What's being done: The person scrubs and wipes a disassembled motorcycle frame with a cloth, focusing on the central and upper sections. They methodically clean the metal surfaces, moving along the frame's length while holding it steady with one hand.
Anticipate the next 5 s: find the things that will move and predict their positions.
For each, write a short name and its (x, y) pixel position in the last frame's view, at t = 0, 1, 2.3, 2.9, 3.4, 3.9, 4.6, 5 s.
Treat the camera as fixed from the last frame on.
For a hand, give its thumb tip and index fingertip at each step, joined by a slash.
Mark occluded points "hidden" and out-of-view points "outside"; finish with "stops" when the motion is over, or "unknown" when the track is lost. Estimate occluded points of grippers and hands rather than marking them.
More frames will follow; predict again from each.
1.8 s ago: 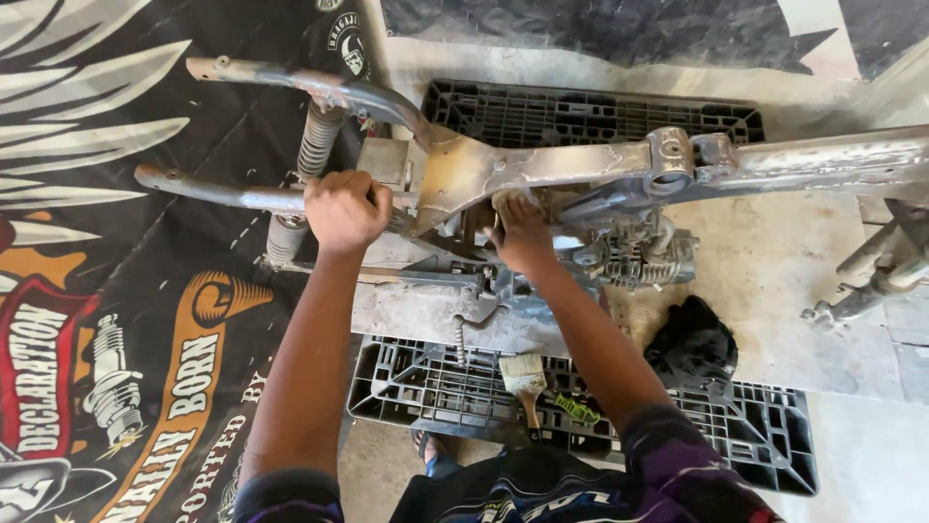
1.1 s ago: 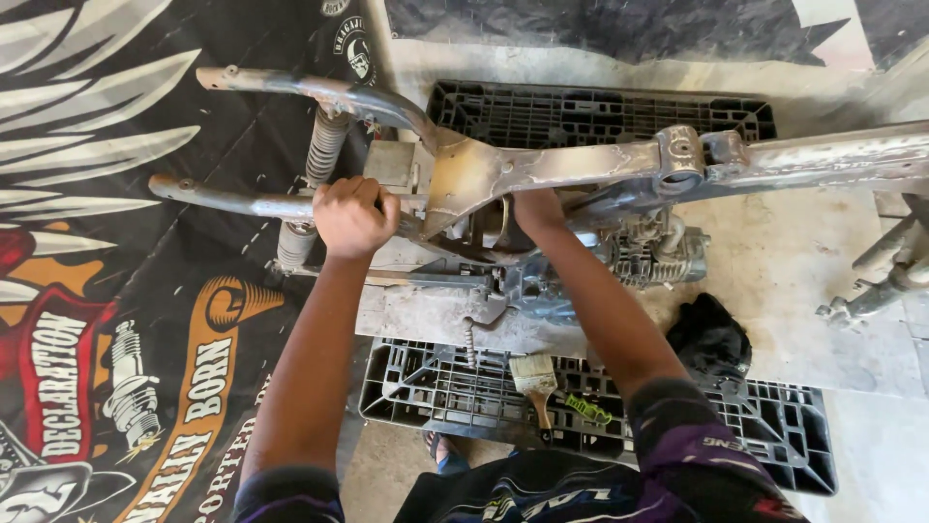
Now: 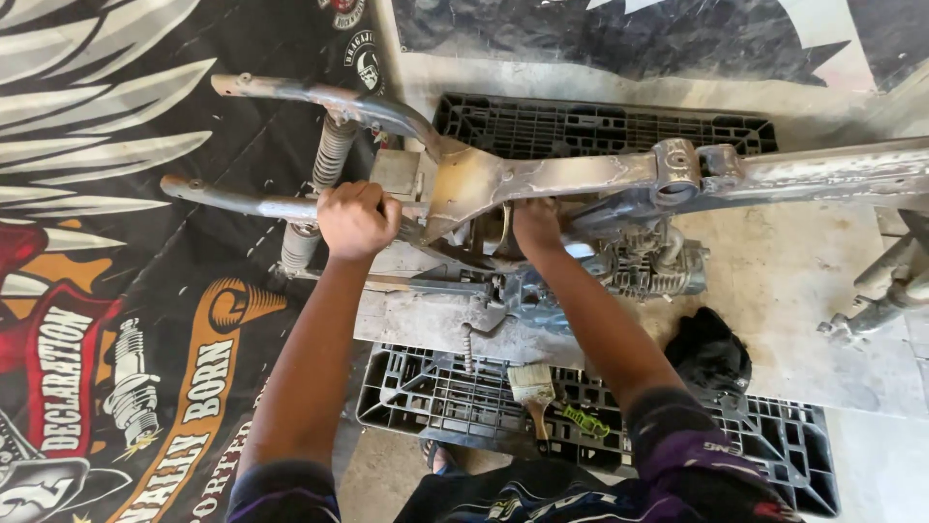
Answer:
folded maroon and white sandpaper: hidden (515, 243) (512, 218) (502, 253) (476, 253) (471, 249) (450, 244) (457, 241)
right hand: (523, 215)/(524, 191) (523, 277)/(505, 258) (522, 249)/(495, 220) (516, 283)/(485, 263) (488, 276)/(466, 259) (478, 254)/(463, 245) (460, 260)/(440, 243) (472, 262)/(450, 252)

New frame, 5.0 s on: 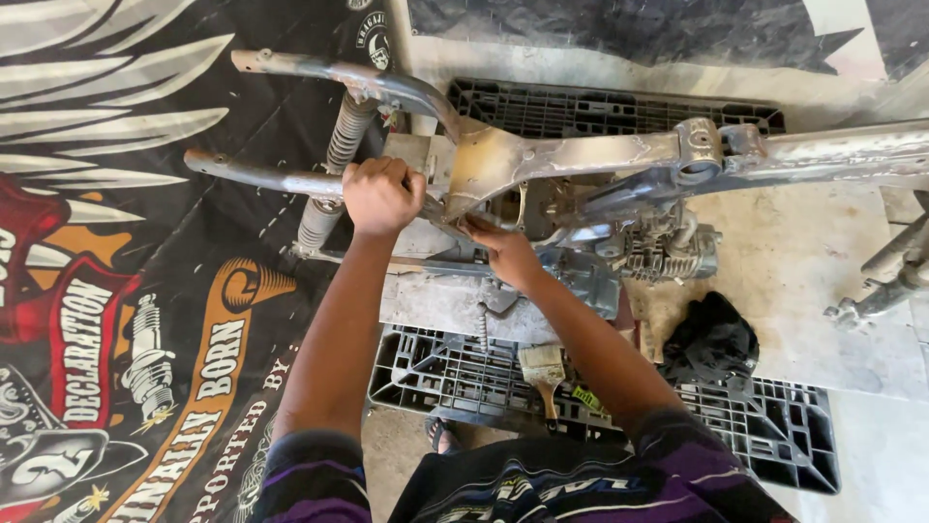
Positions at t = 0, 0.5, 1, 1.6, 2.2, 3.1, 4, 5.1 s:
folded maroon and white sandpaper: (476, 225) (509, 227) hidden hidden (531, 197) (565, 230) (634, 189) (555, 219)
left hand: (404, 171)/(401, 180) (407, 171)/(402, 181) (406, 174)/(402, 189) (408, 176)/(403, 189) (406, 179)/(402, 192) (406, 176)/(400, 188) (530, 207)/(505, 153) (526, 202)/(504, 146)
right hand: (491, 246)/(469, 235) (516, 257)/(493, 245) (528, 213)/(509, 190) (530, 204)/(526, 181) (525, 216)/(517, 187) (563, 259)/(548, 232) (625, 206)/(622, 189) (550, 240)/(547, 222)

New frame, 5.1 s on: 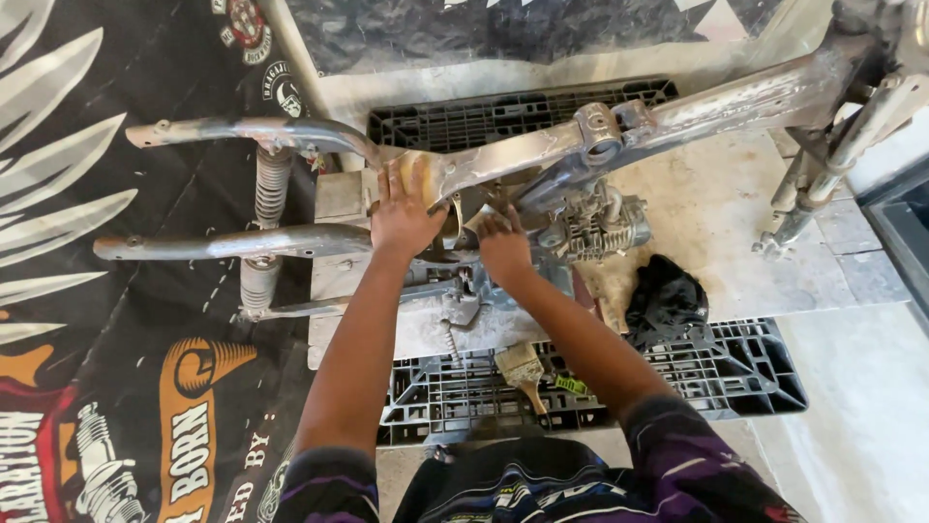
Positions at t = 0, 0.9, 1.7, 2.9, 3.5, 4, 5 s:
folded maroon and white sandpaper: (485, 219) hidden hidden (528, 230) (544, 223) (532, 224) (523, 231)
right hand: (484, 240)/(478, 224) (456, 209)/(452, 194) (467, 219)/(445, 189) (521, 251)/(515, 225) (532, 247)/(533, 217) (528, 247)/(521, 227) (521, 253)/(512, 233)

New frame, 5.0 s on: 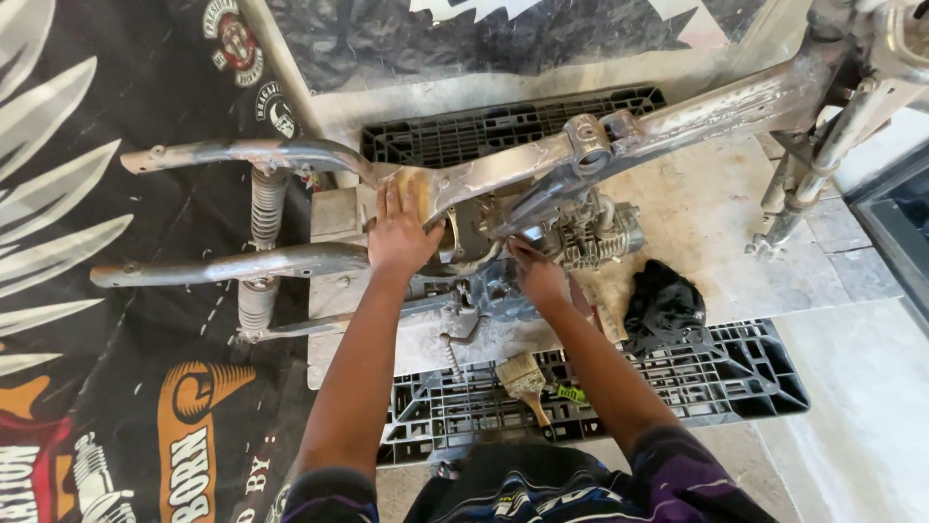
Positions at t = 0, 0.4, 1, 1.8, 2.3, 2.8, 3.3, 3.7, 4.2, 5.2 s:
folded maroon and white sandpaper: (521, 244) (528, 241) (519, 245) (541, 236) (533, 236) (533, 237) (542, 231) (535, 238) (556, 226) (675, 144)
right hand: (519, 266)/(510, 246) (522, 262)/(518, 239) (515, 266)/(510, 250) (539, 251)/(534, 236) (529, 253)/(524, 240) (529, 255)/(523, 240) (540, 249)/(537, 240) (529, 254)/(522, 243) (552, 247)/(548, 228) (686, 138)/(663, 148)

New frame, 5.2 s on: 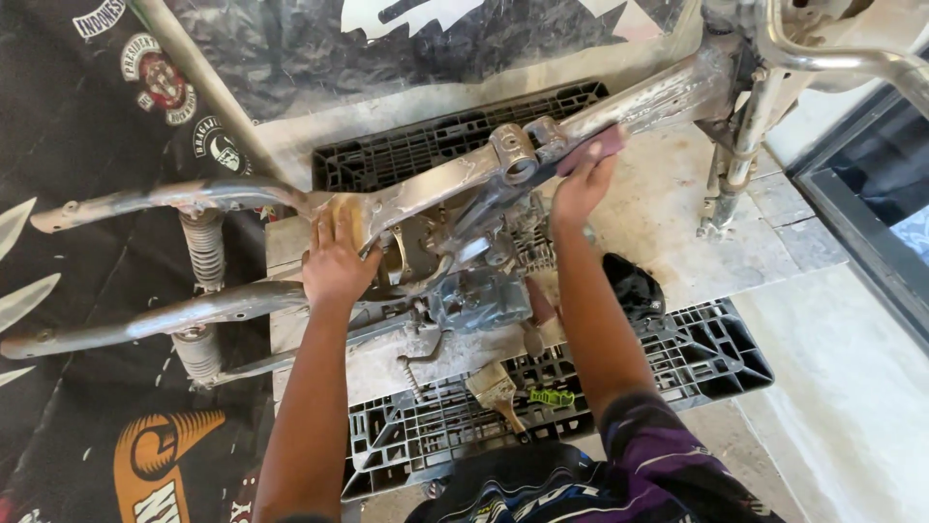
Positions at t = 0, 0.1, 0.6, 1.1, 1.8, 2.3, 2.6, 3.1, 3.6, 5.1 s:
folded maroon and white sandpaper: (591, 148) (539, 179) (529, 186) (573, 150) (627, 132) (674, 101) (629, 115) (688, 87) (711, 98) (645, 116)
right hand: (600, 142)/(581, 153) (538, 169)/(523, 184) (532, 179)/(518, 183) (577, 145)/(569, 149) (625, 120)/(625, 127) (675, 96)/(681, 100) (618, 115)/(628, 116) (667, 93)/(674, 96) (709, 88)/(718, 97) (638, 119)/(646, 122)

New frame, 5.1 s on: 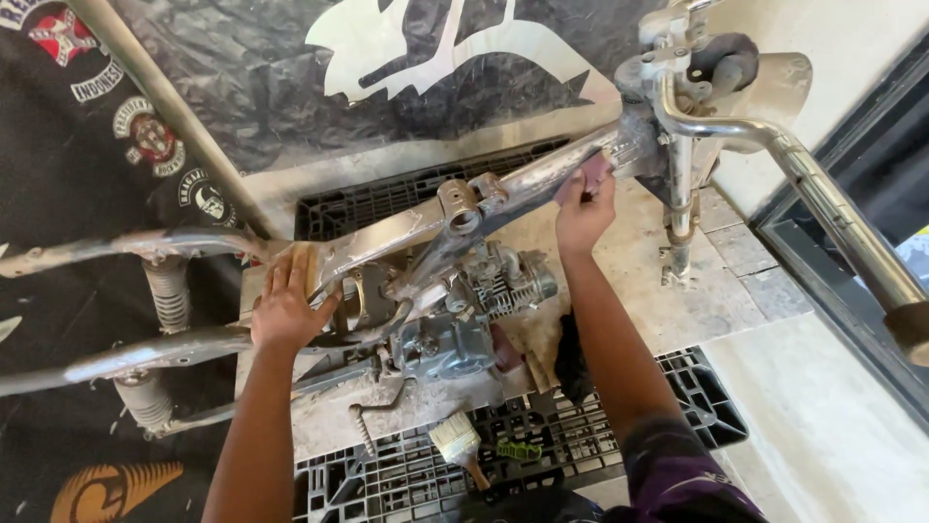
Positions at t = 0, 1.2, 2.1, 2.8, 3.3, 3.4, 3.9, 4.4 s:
folded maroon and white sandpaper: (585, 174) (556, 141) (556, 133) (488, 177) (512, 166) (573, 134) (461, 176) (449, 179)
right hand: (579, 178)/(586, 180) (552, 159)/(529, 151) (539, 156)/(533, 154) (485, 201)/(477, 198) (508, 187)/(495, 183) (550, 155)/(538, 149) (450, 197)/(446, 200) (445, 202)/(441, 202)

